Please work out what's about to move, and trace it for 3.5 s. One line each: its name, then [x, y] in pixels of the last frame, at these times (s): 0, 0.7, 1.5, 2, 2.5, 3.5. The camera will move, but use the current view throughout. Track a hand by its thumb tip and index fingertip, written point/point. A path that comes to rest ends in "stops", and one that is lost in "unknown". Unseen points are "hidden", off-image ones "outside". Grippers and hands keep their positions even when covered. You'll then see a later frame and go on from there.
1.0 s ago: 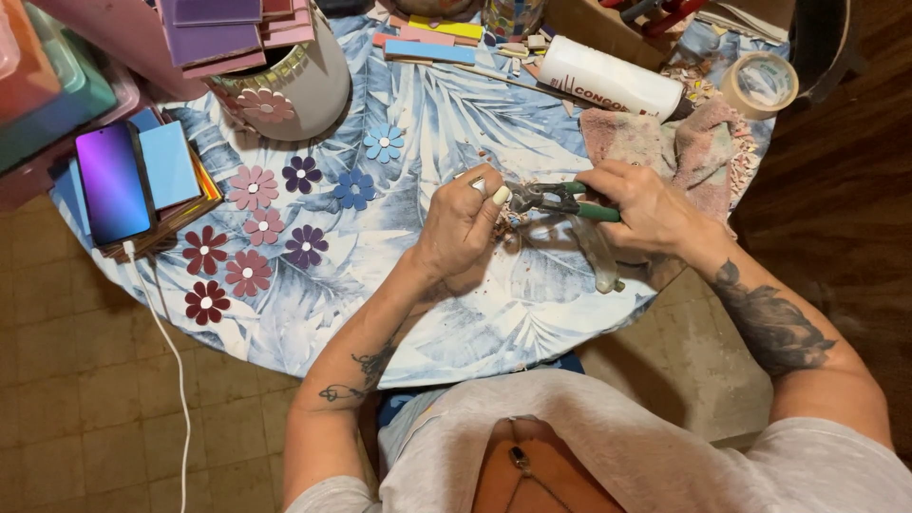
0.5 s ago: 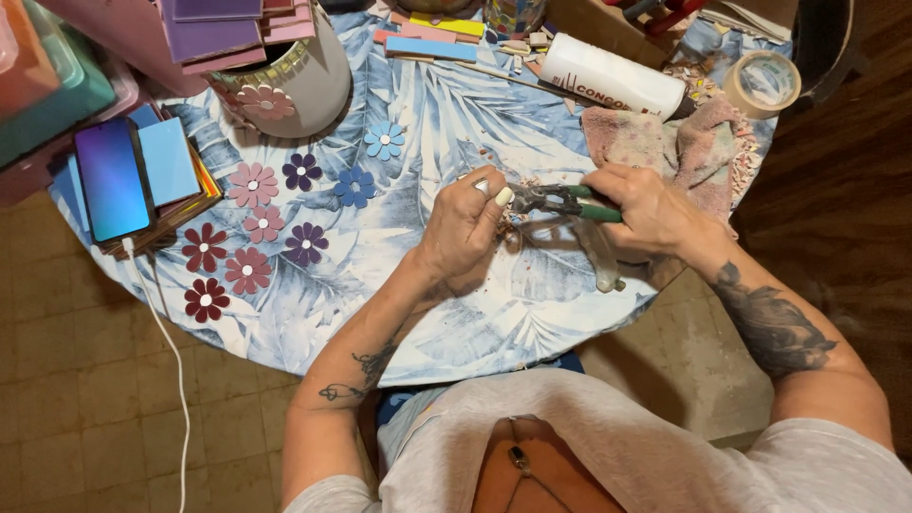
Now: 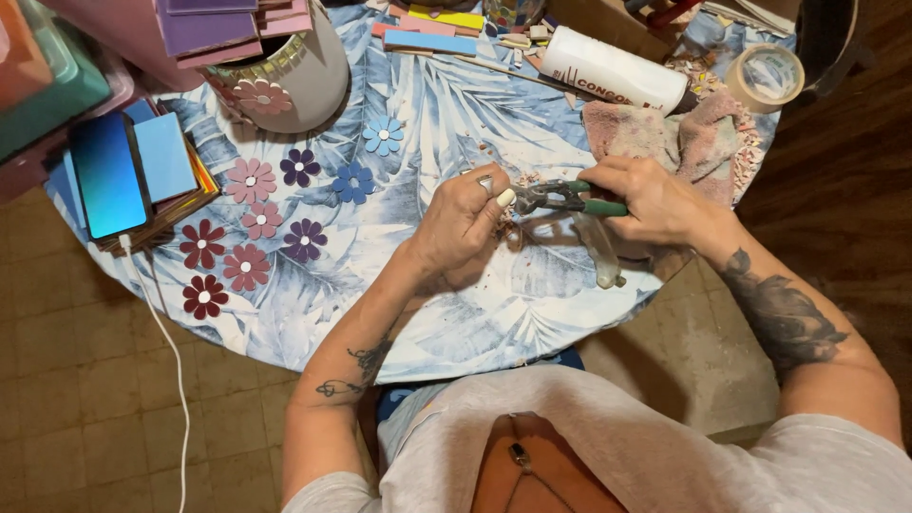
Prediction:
green-handled tile nippers: [564, 198] [565, 200] [553, 212] [560, 215] [565, 211] [534, 154]
small white tile piece: [510, 197] [510, 199] [505, 192] [511, 198] [511, 197] [355, 218]
left hand: [505, 192]/[499, 211] [504, 197]/[505, 209] [493, 187]/[494, 215] [502, 193]/[496, 217] [504, 192]/[500, 221] [352, 214]/[359, 208]
right hand: [604, 208]/[578, 184] [609, 217]/[581, 187] [578, 235]/[569, 200] [584, 233]/[574, 207] [586, 224]/[583, 207] [409, 212]/[402, 204]

